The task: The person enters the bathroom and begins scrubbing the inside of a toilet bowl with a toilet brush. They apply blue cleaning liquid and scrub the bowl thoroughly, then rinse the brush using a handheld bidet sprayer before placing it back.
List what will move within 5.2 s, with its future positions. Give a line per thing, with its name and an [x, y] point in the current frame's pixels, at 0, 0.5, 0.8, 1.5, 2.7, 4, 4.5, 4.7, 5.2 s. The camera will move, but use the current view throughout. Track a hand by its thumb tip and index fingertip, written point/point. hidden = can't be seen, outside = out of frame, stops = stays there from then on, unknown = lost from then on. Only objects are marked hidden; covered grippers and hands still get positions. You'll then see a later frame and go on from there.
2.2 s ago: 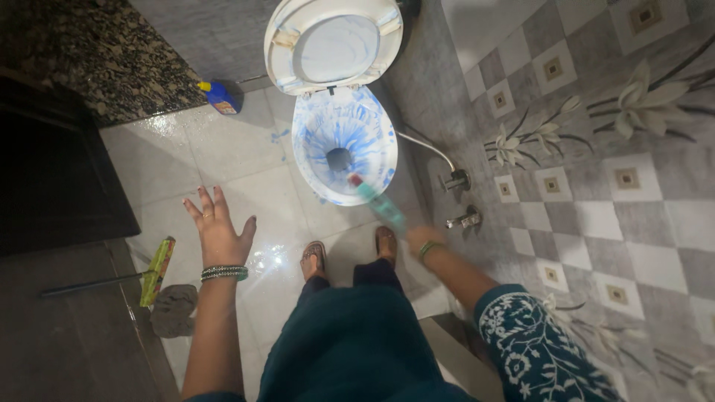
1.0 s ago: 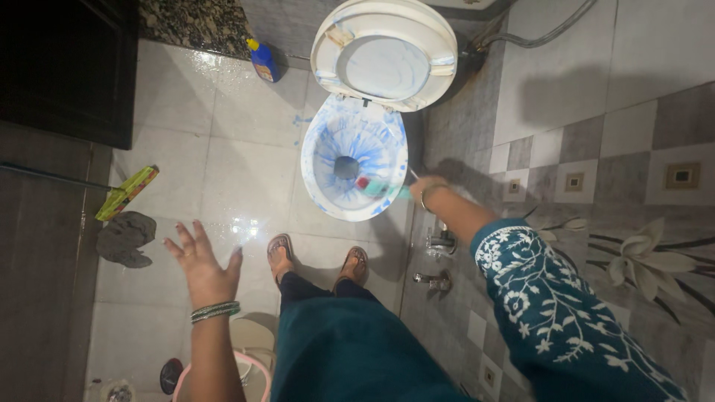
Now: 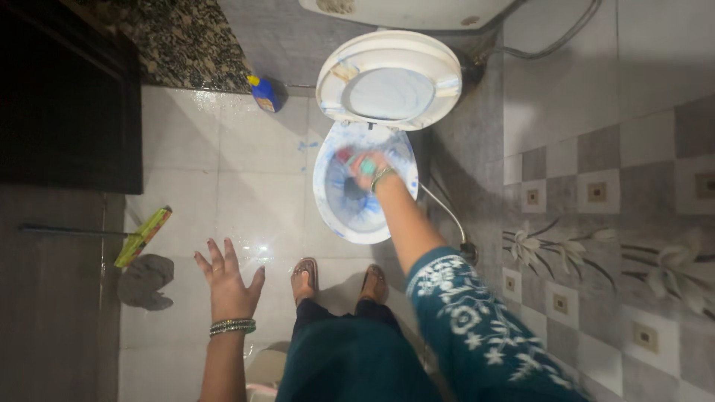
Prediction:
teal toilet brush with red bristles: [354, 161] [382, 162] [365, 184] [422, 173] [414, 259] [349, 216] [350, 205] [344, 187] [348, 191]
left hand: [263, 271]/[226, 240] [259, 268]/[223, 236] [260, 266]/[226, 233] [266, 274]/[228, 241] [271, 286]/[234, 253] [248, 258]/[216, 222] [264, 231]/[238, 196] [269, 232]/[244, 197] [270, 233]/[244, 200]
right hand: [360, 154]/[355, 157] [376, 158]/[377, 162] [368, 178]/[369, 182] [461, 201]/[455, 188] [433, 304]/[434, 294] [358, 230]/[356, 230] [365, 228]/[363, 223] [357, 214]/[357, 209] [358, 223]/[357, 211]

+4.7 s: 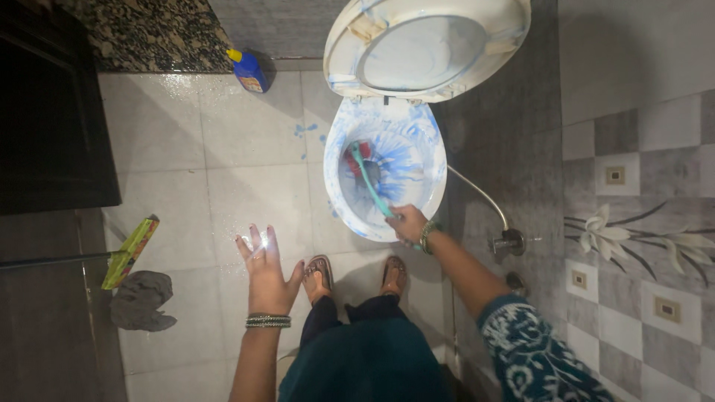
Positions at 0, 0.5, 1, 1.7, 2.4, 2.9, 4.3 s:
teal toilet brush with red bristles: [373, 192] [380, 197] [378, 199] [397, 231] [402, 228] [391, 230] [384, 202]
left hand: [302, 262]/[269, 225] [304, 264]/[269, 229] [309, 261]/[274, 225] [296, 232]/[270, 200] [313, 241]/[310, 225] [313, 246]/[308, 229] [320, 252]/[296, 214]
right hand: [393, 222]/[390, 216] [395, 233]/[391, 218] [397, 238]/[390, 215] [422, 264]/[410, 248] [431, 257]/[418, 240] [411, 259]/[403, 236] [391, 220]/[390, 218]

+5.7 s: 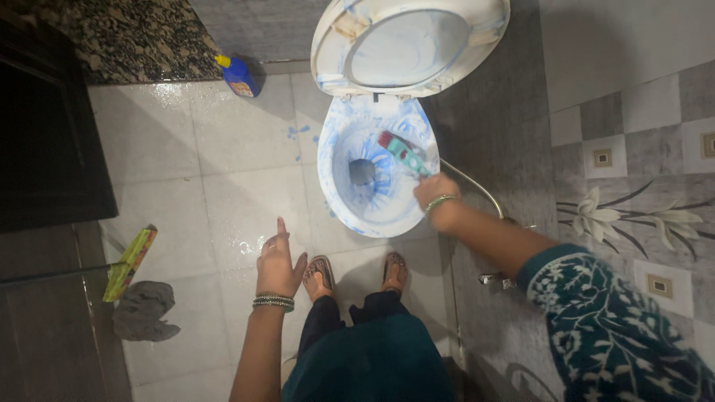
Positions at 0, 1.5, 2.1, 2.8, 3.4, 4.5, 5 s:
teal toilet brush with red bristles: [410, 159] [408, 166] [390, 166] [394, 175] [405, 217] [404, 202] [389, 192]
left hand: [305, 257]/[277, 220] [303, 262]/[280, 222] [310, 261]/[286, 219] [313, 261]/[288, 220] [312, 258]/[286, 218] [318, 257]/[290, 218] [320, 258]/[289, 221]
right hand: [425, 205]/[427, 205] [421, 191]/[426, 187] [426, 197]/[423, 185] [417, 195]/[419, 196] [430, 231]/[426, 224] [444, 216]/[424, 204] [420, 221]/[406, 201]

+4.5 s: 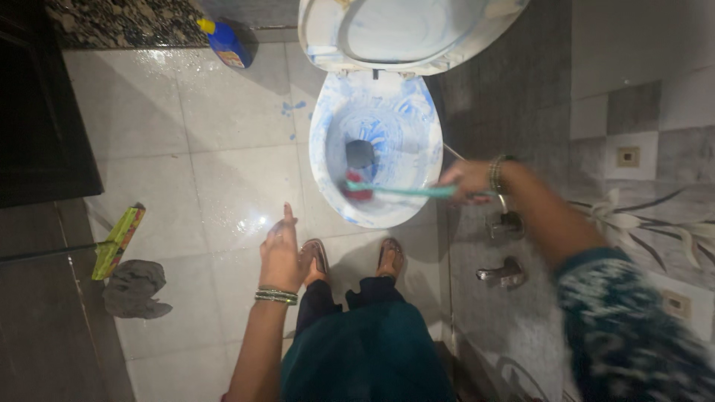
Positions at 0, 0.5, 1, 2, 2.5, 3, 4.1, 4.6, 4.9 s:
teal toilet brush with red bristles: [408, 191] [391, 180] [398, 170] [397, 203] [373, 177] [372, 159] [376, 198] [379, 157] [378, 184]
left hand: [314, 248]/[284, 207] [317, 249]/[284, 209] [319, 254]/[289, 211] [317, 251]/[294, 208] [308, 246]/[281, 207] [304, 241]/[273, 203] [287, 241]/[254, 204] [284, 242]/[248, 209] [275, 248]/[236, 212]
right hand: [450, 206]/[430, 193] [424, 212]/[410, 190] [396, 209]/[399, 199] [436, 218]/[430, 217] [388, 202]/[387, 193] [383, 187]/[385, 184] [397, 216]/[399, 217] [394, 180]/[395, 180] [380, 210]/[381, 209]

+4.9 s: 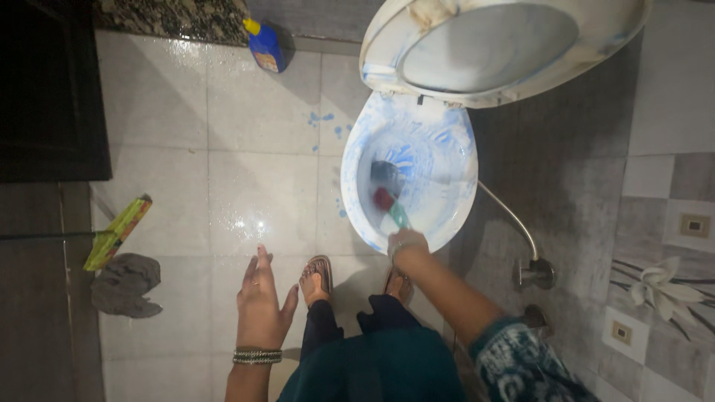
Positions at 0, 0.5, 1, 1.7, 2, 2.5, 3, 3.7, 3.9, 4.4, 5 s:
teal toilet brush with red bristles: [399, 216] [393, 199] [392, 193] [388, 198] [418, 227] [405, 232] [387, 190] [399, 191] [410, 177] [410, 173] [419, 192]
left hand: [294, 285]/[257, 244] [294, 278]/[257, 237] [308, 267]/[300, 237] [306, 280]/[300, 255] [310, 278]/[299, 251] [312, 283]/[302, 254] [314, 282]/[302, 254] [323, 287]/[313, 258] [322, 288]/[311, 260] [323, 288]/[311, 261] [324, 285]/[314, 254]
right hand: [399, 244]/[400, 243] [397, 240]/[400, 230] [402, 220]/[403, 220] [394, 208]/[395, 209] [433, 236]/[424, 240] [417, 245]/[411, 245] [387, 199]/[388, 202] [400, 192]/[400, 197] [420, 186]/[418, 186] [415, 178]/[416, 184] [434, 186]/[433, 189]

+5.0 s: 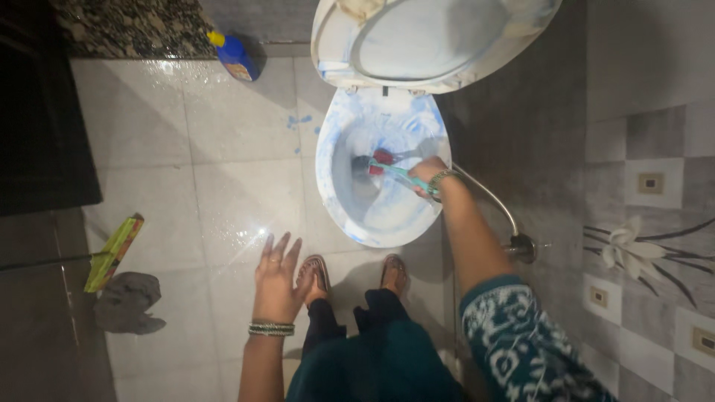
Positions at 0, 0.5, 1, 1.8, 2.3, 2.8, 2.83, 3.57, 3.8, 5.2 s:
teal toilet brush with red bristles: [402, 175] [404, 170] [412, 150] [415, 211] [427, 197] [425, 197] [423, 195] [386, 199] [389, 196] [388, 177]
left hand: [310, 270]/[299, 241] [317, 269]/[305, 239] [317, 270]/[304, 240] [317, 275]/[302, 245] [316, 275]/[300, 243] [315, 276]/[299, 244] [316, 276]/[299, 245] [312, 271]/[298, 244] [311, 267]/[298, 239] [319, 241]/[303, 213]
right hand: [416, 168]/[416, 171] [417, 176]/[417, 181] [424, 155]/[422, 161] [428, 221]/[424, 227] [453, 206]/[452, 213] [450, 217]/[442, 214] [449, 218]/[443, 213] [408, 211]/[416, 220] [407, 200]/[414, 208] [398, 204]/[397, 201]

